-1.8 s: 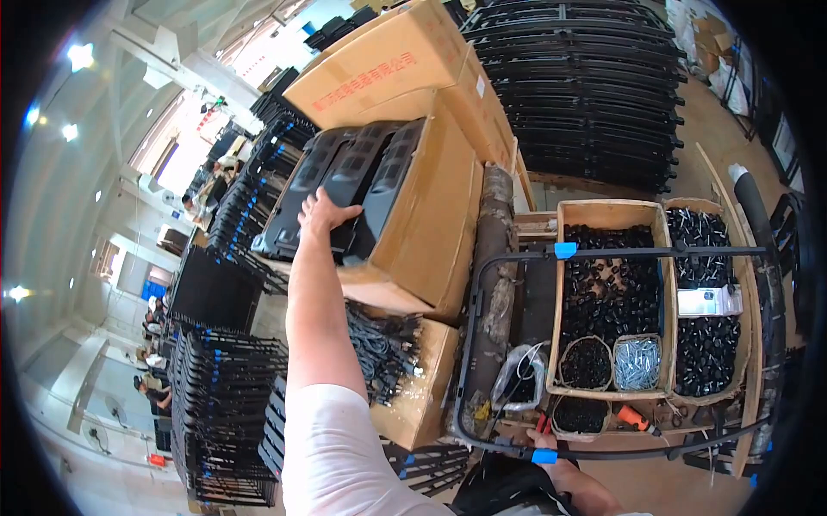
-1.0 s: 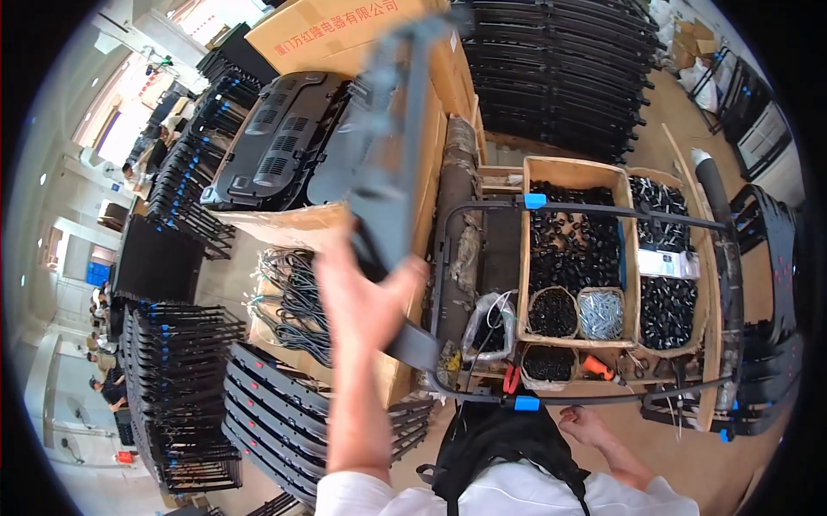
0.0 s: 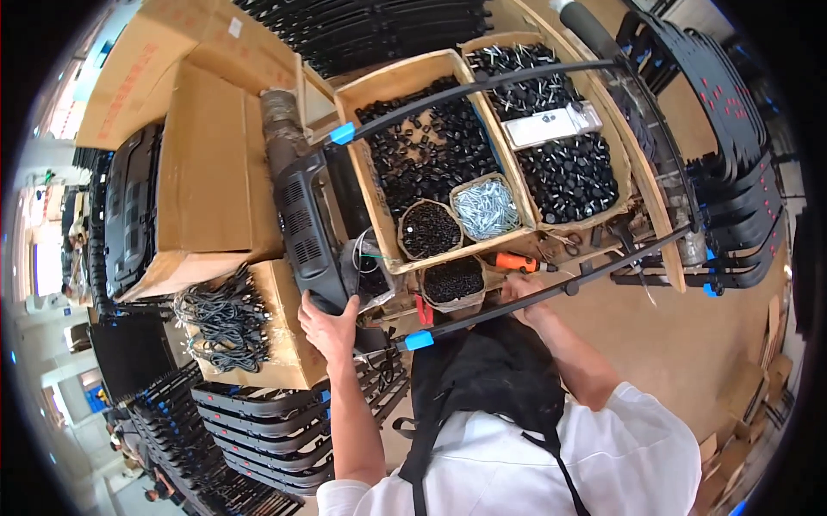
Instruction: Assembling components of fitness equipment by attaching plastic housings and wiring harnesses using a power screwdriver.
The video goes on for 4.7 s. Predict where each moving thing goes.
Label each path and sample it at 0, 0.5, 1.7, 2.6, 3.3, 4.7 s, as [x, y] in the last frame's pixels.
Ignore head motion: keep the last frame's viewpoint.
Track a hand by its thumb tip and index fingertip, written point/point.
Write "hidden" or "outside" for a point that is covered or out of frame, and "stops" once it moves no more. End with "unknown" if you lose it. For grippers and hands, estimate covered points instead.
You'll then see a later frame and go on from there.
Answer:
orange power screwdriver: [514, 262] [521, 259] [593, 384] [553, 284] [382, 303] [251, 268]
handful of small black screws: hidden hidden [461, 282] [456, 284] [396, 298] [322, 289]
left hand: [353, 302]/[304, 294] [450, 289]/[455, 282] [468, 271]/[471, 280] [458, 267]/[465, 276] [371, 277]/[386, 277] [309, 279]/[315, 269]
right hand: [509, 276]/[505, 282] [509, 256]/[505, 262] [569, 377]/[609, 344] [532, 300]/[546, 253] [410, 299]/[401, 258] [272, 271]/[264, 240]

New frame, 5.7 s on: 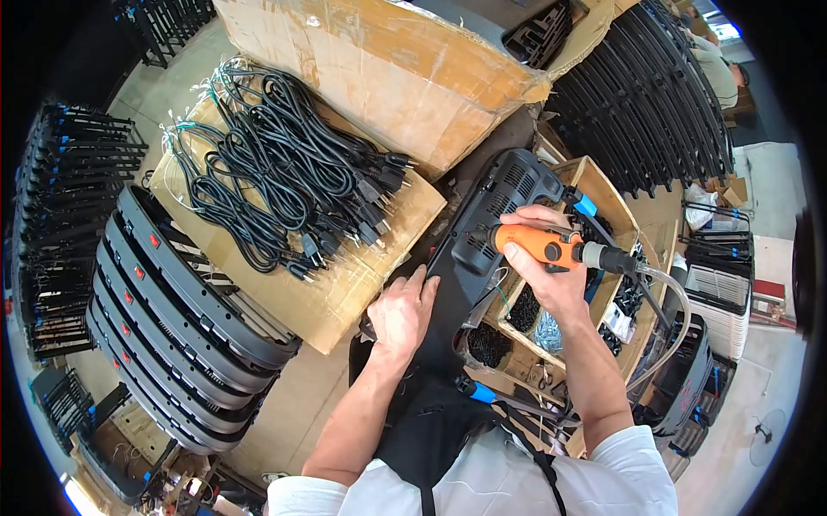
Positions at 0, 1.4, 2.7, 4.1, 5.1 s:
orange power screwdriver: hidden [506, 244] [547, 439] [512, 441] [497, 412]
left hand: [435, 282]/[421, 268] [438, 284]/[424, 271] [459, 394]/[471, 395] [425, 383]/[437, 384] [405, 334]/[385, 304]

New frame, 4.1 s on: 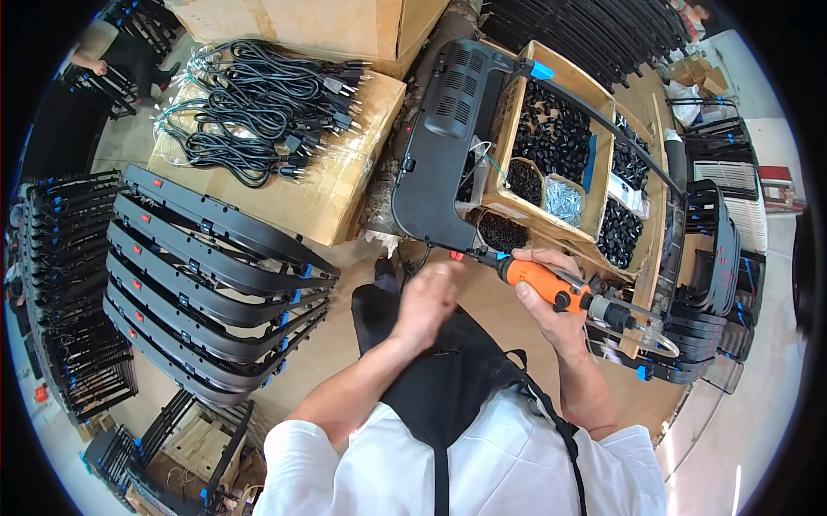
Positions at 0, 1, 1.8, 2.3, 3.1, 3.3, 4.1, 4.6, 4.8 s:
orange power screwdriver: [548, 286] [521, 262] [532, 259] [516, 266] [493, 259] [482, 256] [474, 247] [499, 216] [483, 202]
handful of small black screws: hidden hidden [435, 291] [434, 275] [442, 269] [440, 283] [416, 286] [423, 238] [423, 231]
left hand: [440, 262]/[454, 265] [407, 221]/[382, 201] [438, 262]/[448, 259] [426, 246]/[440, 252] [431, 243]/[451, 248] [432, 255]/[452, 260] [417, 255]/[432, 259] [412, 207]/[429, 213] [410, 200]/[428, 203]
right hand: [519, 288]/[536, 255] [494, 268]/[498, 239] [499, 267]/[505, 234] [486, 276]/[493, 239] [467, 265]/[469, 230] [459, 262]/[458, 233] [452, 259]/[453, 233] [466, 229]/[470, 188] [453, 217]/[455, 176]

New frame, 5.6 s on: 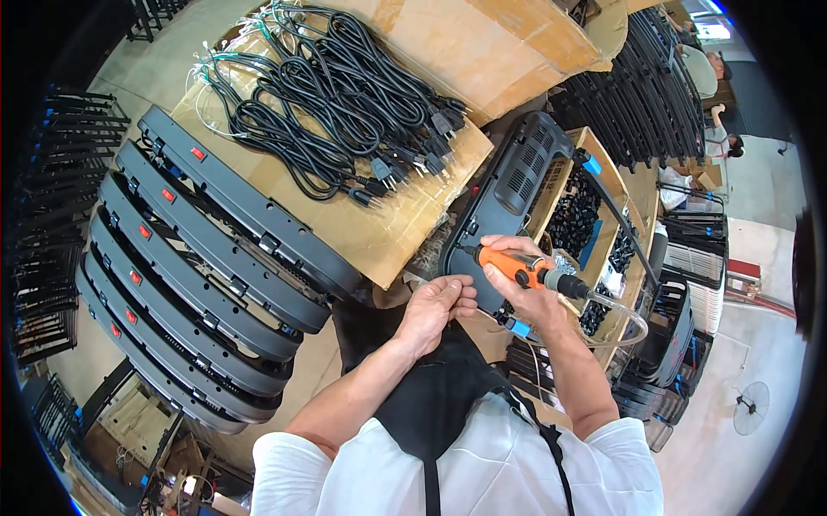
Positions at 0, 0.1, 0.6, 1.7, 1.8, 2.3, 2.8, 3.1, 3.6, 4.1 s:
orange power screwdriver: [517, 268] [516, 268] [602, 262] [627, 179] [622, 171] [603, 151] [610, 154] [622, 158] [601, 132] [588, 126]
handful of small black screws: [455, 303] [453, 303] [500, 273] [574, 189] [574, 192] [561, 194] [557, 178] [558, 164] [566, 179] [556, 186]
left hand: [459, 280]/[470, 283] [458, 281]/[470, 284] [506, 246]/[513, 254] [571, 165]/[577, 170] [571, 170]/[576, 175] [561, 173]/[565, 177] [553, 156]/[560, 163] [550, 143]/[559, 146] [562, 157]/[568, 160] [558, 164]/[563, 168]
right hand: [489, 269]/[494, 248] [488, 268]/[493, 246] [583, 261]/[598, 229] [627, 167]/[630, 153] [622, 158]/[624, 145] [599, 146]/[600, 136] [608, 146]/[609, 131] [618, 147]/[619, 130] [598, 122]/[600, 108] [582, 122]/[584, 112]

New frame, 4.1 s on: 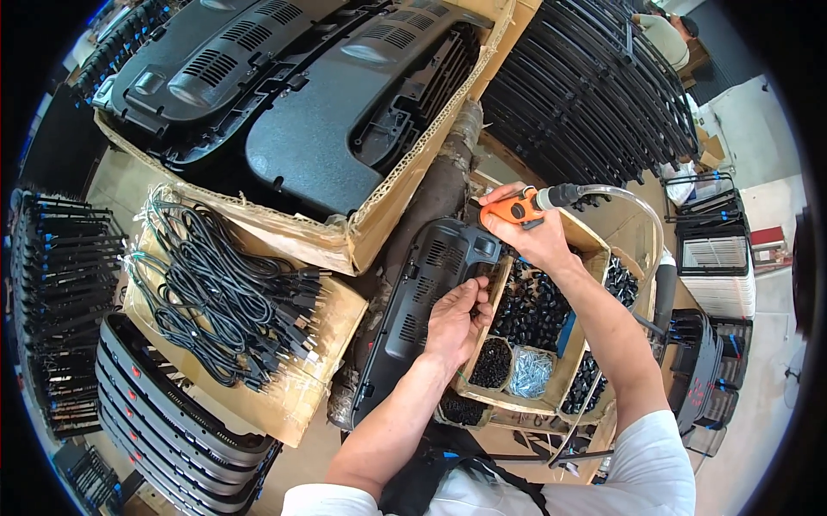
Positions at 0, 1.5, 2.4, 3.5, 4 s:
black vented plastic housing: [416, 306] [416, 306] [416, 306] [416, 306] [406, 326]
black metal frame with blue clips: [638, 321] [638, 321] [638, 321] [638, 321] [607, 298]
orange power screwdriver: [514, 208] [469, 218] outside [503, 422] [503, 422]
handful of small black screws: [474, 311] [457, 370] hidden hidden hidden
left hand: [474, 282]/[484, 282] [451, 350]/[464, 347] [481, 400]/[473, 401] [487, 449]/[472, 442] [455, 434]/[466, 435]
right hand: [487, 223]/[492, 203] [430, 244]/[433, 221] outside [564, 396]/[559, 384] [596, 245]/[596, 259]

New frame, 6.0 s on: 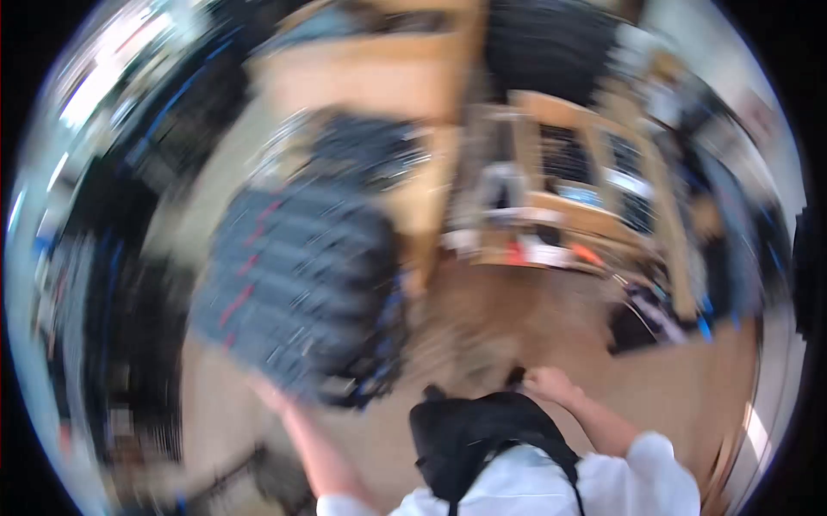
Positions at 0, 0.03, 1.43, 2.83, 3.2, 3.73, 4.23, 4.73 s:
black metal frame with blue clips: hidden hidden [711, 375] [625, 116] [601, 142] [677, 156] stops
black pneumatic driver: hidden hidden hidden [645, 278] [645, 278] [653, 286] [728, 273] [725, 270]
left hand: [268, 363]/[273, 348] [281, 366]/[285, 350] [717, 393]/[709, 394] [444, 206]/[432, 205] [423, 204]/[405, 202] [617, 185]/[613, 183] [735, 258]/[732, 266] [730, 257]/[728, 262]
right hand: [523, 381]/[522, 379] [531, 381]/[530, 380] [634, 416]/[624, 403] [682, 259]/[677, 261] [645, 285]/[644, 286] [651, 300]/[653, 298] [726, 272]/[723, 280] [722, 269]/[721, 283]

